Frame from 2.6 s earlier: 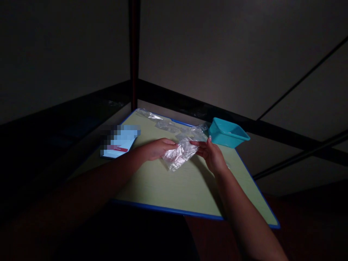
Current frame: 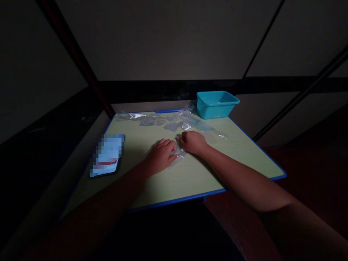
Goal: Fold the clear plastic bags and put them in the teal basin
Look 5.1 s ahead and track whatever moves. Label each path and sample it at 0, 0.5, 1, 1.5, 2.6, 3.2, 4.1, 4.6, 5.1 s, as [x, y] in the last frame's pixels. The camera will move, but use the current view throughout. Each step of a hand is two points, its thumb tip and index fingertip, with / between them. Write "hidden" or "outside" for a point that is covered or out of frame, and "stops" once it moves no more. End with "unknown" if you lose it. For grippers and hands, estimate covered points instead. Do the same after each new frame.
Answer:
left hand: [177, 156]/[174, 152] [181, 159]/[176, 155] [181, 161]/[180, 157] [180, 163]/[181, 160] [179, 162]/[180, 158] stops
right hand: [179, 138]/[184, 140] [180, 139]/[183, 140] [179, 139]/[183, 140] [179, 138]/[184, 140] [176, 138]/[181, 142] [186, 152]/[182, 145] [185, 159]/[173, 145] [189, 157]/[177, 143] [181, 151]/[173, 141]

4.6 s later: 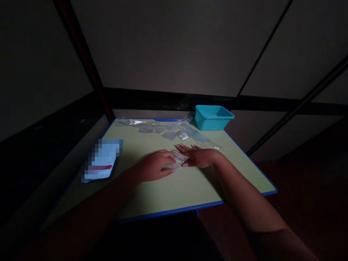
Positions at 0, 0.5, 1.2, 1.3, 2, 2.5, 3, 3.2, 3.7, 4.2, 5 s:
small folded clear plastic bag: [178, 159] [176, 162] [170, 164] [170, 164] [171, 162] [172, 163] [172, 163] [172, 163] [172, 163] [168, 166] [171, 167]
left hand: [173, 171]/[178, 166] [173, 172]/[178, 167] [167, 157]/[167, 159] [167, 156]/[167, 159] [167, 156]/[166, 149] [167, 159]/[169, 155] [167, 160]/[170, 156] [166, 160]/[170, 156] [166, 162]/[168, 156] [165, 164]/[168, 156] [168, 163]/[168, 159]
right hand: [185, 166]/[174, 151] [178, 160]/[170, 149] [171, 159]/[170, 143] [172, 158]/[169, 143] [178, 161]/[168, 143] [179, 163]/[170, 144] [180, 162]/[168, 145] [178, 163]/[168, 145] [173, 156]/[168, 145] [168, 165]/[164, 146] [173, 145]/[171, 146]

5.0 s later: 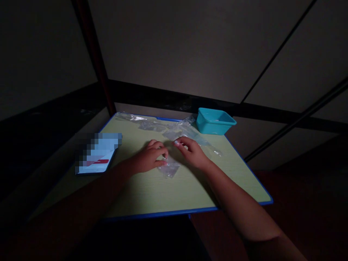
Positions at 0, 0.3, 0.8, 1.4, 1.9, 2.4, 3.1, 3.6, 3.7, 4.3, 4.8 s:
small folded clear plastic bag: [169, 167] [169, 168] [170, 167] [168, 166] [167, 167] [167, 157] [169, 144] [169, 146] [169, 146] [167, 150] [170, 142]
left hand: [166, 163]/[167, 160] [166, 173]/[167, 157] [166, 170]/[166, 159] [163, 168]/[164, 158] [162, 169]/[163, 157] [166, 152]/[164, 153] [163, 138]/[160, 144] [163, 139]/[159, 145] [163, 140]/[159, 145] [167, 143]/[164, 148] [168, 142]/[166, 144]
right hand: [174, 146]/[171, 146] [169, 149]/[168, 159] [172, 151]/[175, 161] [169, 169]/[177, 162] [168, 167]/[173, 163] [169, 157]/[175, 154] [171, 150]/[170, 148] [170, 153]/[171, 153] [170, 154]/[171, 154] [168, 156]/[170, 154] [176, 144]/[179, 145]

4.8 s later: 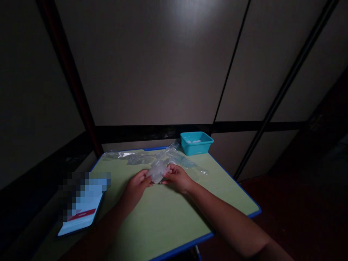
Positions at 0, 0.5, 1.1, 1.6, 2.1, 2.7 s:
small folded clear plastic bag: [158, 172] [153, 188] [158, 188] [156, 184] [156, 181] [156, 179]
left hand: [156, 173]/[155, 174] [153, 177]/[151, 184] [157, 177]/[156, 184] [154, 175]/[152, 183] stops
right hand: [163, 173]/[167, 172] [154, 186]/[158, 182] [160, 170]/[162, 177] [157, 172]/[160, 179] [160, 169]/[161, 177] [162, 168]/[163, 177]

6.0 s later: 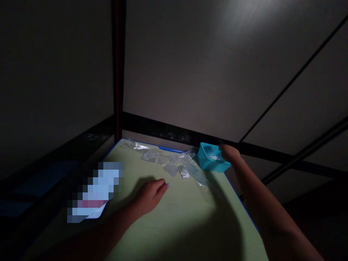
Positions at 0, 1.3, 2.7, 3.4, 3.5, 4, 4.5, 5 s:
large clear plastic bag: [184, 171] [173, 176] [163, 190] [171, 181] [172, 182] [177, 204] [174, 192] [171, 198]
left hand: [167, 185]/[162, 194] [168, 184]/[167, 179] [165, 176]/[155, 191] [156, 170]/[151, 169] [159, 174]/[155, 171] [172, 204]/[165, 200] [163, 177]/[157, 188] [170, 184]/[167, 185]
right hand: [219, 150]/[218, 149] [181, 176]/[183, 178] [173, 185]/[173, 192] [193, 173]/[189, 180] [192, 174]/[189, 180] [185, 175]/[185, 180] [199, 171]/[197, 176] [192, 174]/[189, 177]

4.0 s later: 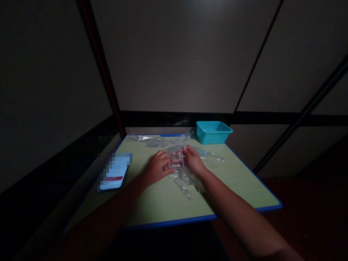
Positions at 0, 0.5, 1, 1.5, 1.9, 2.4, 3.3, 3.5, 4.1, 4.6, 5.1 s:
large clear plastic bag: [182, 173] [178, 165] [176, 169] [174, 168] [169, 164] [171, 163] [168, 157] [170, 155] [171, 166] [169, 178] [169, 182]
left hand: [175, 171]/[169, 169] [163, 152]/[161, 162] [169, 155]/[169, 158] [157, 146]/[158, 152] [150, 145]/[154, 148] [163, 161]/[164, 153] [148, 144]/[158, 142] [146, 146]/[157, 143] [163, 149]/[175, 161] [154, 152]/[158, 178] [166, 159]/[163, 166]
right hand: [181, 146]/[183, 151] [193, 141]/[194, 147] [186, 143]/[185, 147] [183, 146]/[184, 151] [177, 155]/[181, 156] [180, 152]/[181, 154] [185, 147]/[187, 146] [190, 145]/[192, 142] [171, 163]/[172, 151] [173, 168]/[174, 158] [178, 156]/[176, 156]

